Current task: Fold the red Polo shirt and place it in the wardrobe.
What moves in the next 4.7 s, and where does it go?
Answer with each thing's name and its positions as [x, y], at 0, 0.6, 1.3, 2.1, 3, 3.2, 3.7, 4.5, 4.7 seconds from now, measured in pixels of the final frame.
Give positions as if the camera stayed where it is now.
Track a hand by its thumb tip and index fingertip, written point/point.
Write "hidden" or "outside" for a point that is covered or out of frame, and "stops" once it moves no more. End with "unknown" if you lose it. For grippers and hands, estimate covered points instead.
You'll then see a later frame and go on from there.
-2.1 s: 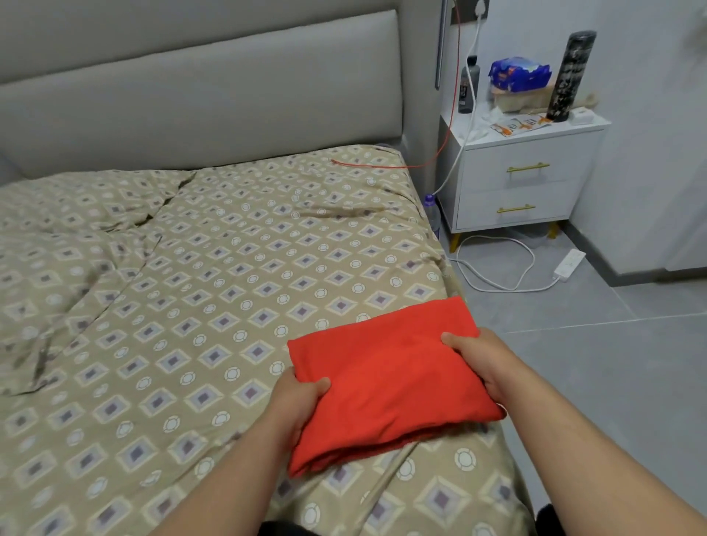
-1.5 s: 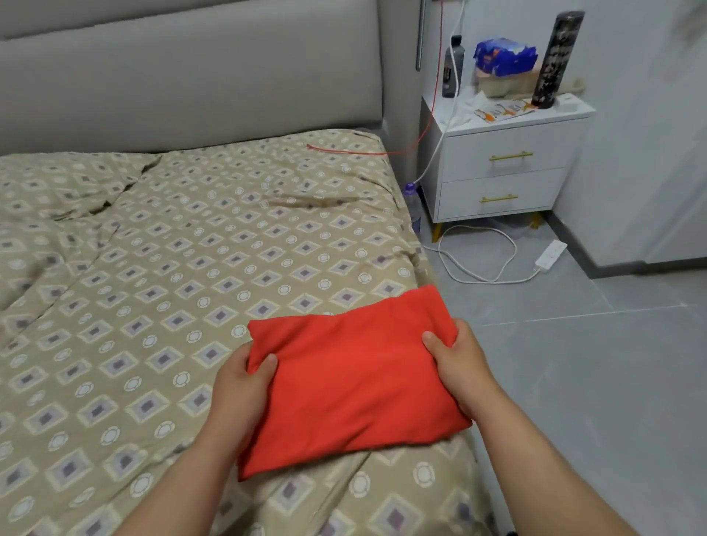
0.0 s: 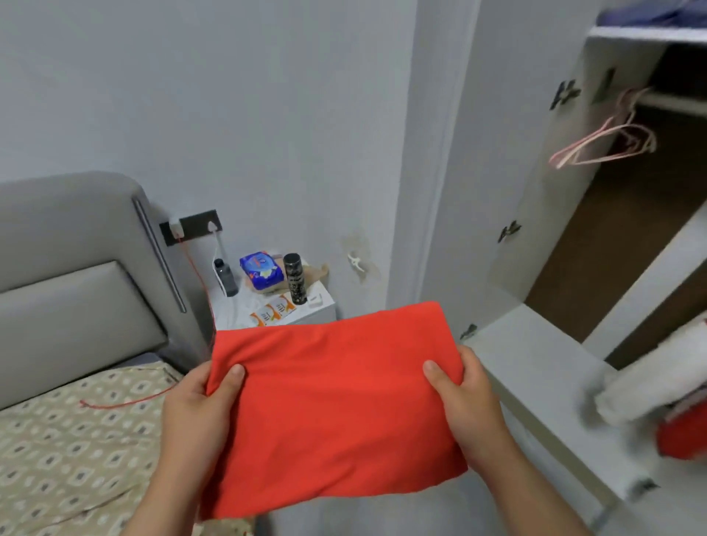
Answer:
red Polo shirt: [334, 409] [479, 211] outside outside outside outside outside outside outside
right hand: [426, 365]/[429, 355] [580, 235]/[603, 222] outside outside outside outside outside outside outside

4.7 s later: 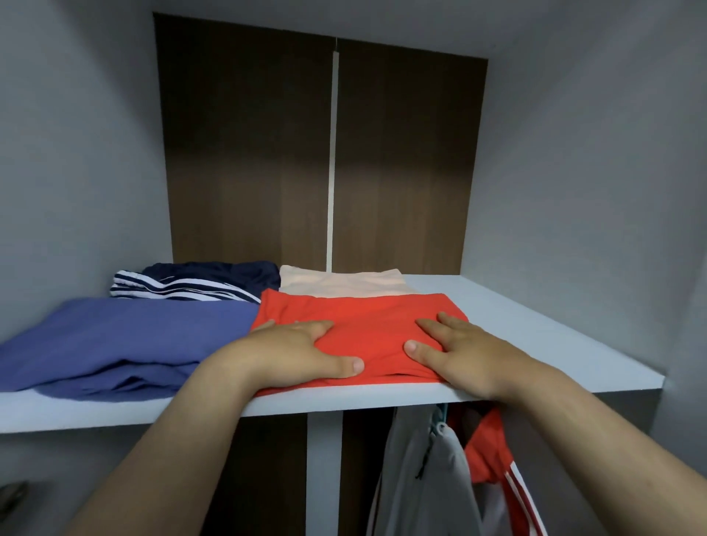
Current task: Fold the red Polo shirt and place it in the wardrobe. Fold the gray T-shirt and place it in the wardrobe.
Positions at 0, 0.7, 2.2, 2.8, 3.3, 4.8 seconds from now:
red Polo shirt: [362, 335] [397, 363] hidden hidden hidden hidden
left hand: [362, 361]/[335, 318] outside/[434, 472] unknown
right hand: [405, 341]/[416, 316] outside/[635, 498] unknown

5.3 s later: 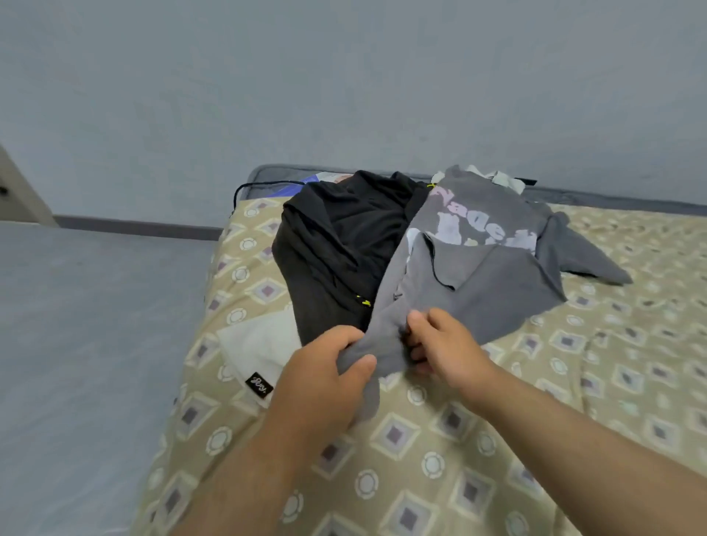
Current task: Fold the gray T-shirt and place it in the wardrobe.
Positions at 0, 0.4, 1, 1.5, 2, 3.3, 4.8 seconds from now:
gray printed T-shirt: [475, 271] [509, 345] outside outside outside outside outside
left hand: [370, 351]/[371, 350] outside unknown
right hand: [406, 311]/[413, 335] [476, 460]/[460, 438] unknown

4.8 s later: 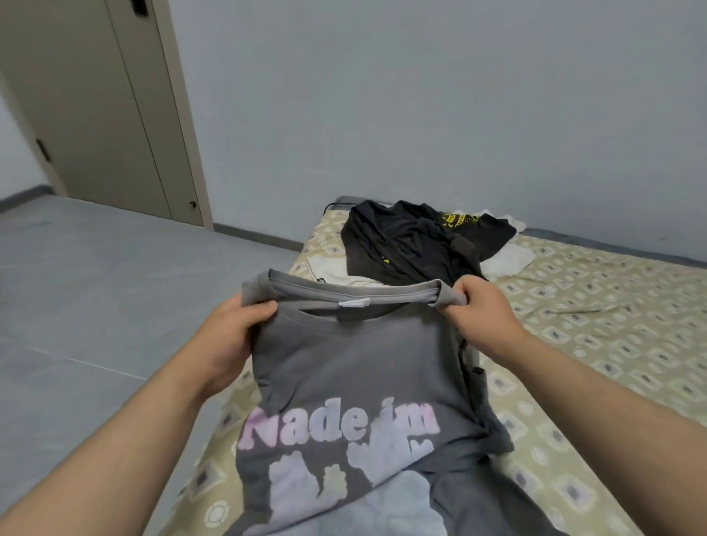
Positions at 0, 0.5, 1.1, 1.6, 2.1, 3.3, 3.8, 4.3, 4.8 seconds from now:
gray printed T-shirt: [359, 453] [473, 515] hidden hidden hidden [411, 405] [395, 421] [395, 441] [385, 438]
left hand: [285, 309]/[291, 294] [211, 124]/[164, 119] unknown
right hand: [440, 304]/[458, 307] outside unknown

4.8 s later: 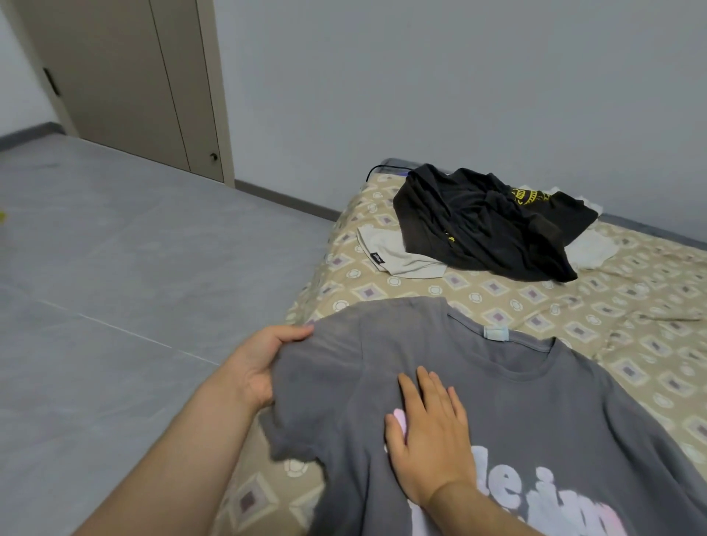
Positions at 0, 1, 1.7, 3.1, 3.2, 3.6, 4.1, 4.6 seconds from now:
gray printed T-shirt: [475, 470] [481, 478] [454, 468] [465, 448] [468, 445] [488, 449] [546, 454] [586, 452]
left hand: [317, 338]/[331, 340] [307, 339]/[294, 320] [346, 296]/[345, 294] [542, 384]/[516, 335] [544, 386]/[519, 336] [560, 396]/[515, 337] [557, 391]/[509, 335] [690, 423]/[680, 418]
right hand: [392, 415]/[402, 388] [395, 411]/[402, 380] [489, 351]/[478, 356] [616, 351]/[621, 375] [658, 394]/[657, 428] outside outside outside

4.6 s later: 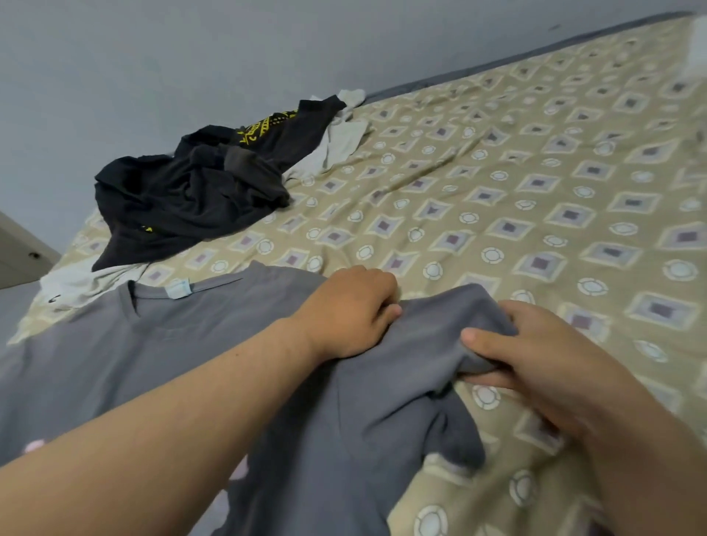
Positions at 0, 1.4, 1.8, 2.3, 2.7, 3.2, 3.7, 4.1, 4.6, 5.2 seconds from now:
gray printed T-shirt: [182, 442] [194, 438] [197, 438] [200, 442] [197, 435] [218, 416] [210, 435] [227, 416] [220, 426] [203, 443]
left hand: [398, 302]/[382, 305] [430, 380]/[396, 299] [428, 375]/[399, 303] [476, 437]/[429, 301] [377, 280]/[373, 271] [417, 269]/[402, 246] [462, 346]/[430, 276] [466, 248]/[460, 257] [517, 366]/[503, 320] [478, 314]/[467, 317]
right hand: [460, 332]/[451, 325] [450, 314]/[450, 317] [437, 337]/[436, 350] [495, 342]/[480, 296] [496, 323]/[478, 267] [508, 328]/[512, 255] [517, 351]/[522, 265] [534, 378]/[519, 278] [534, 314]/[540, 253] [523, 335]/[506, 295]

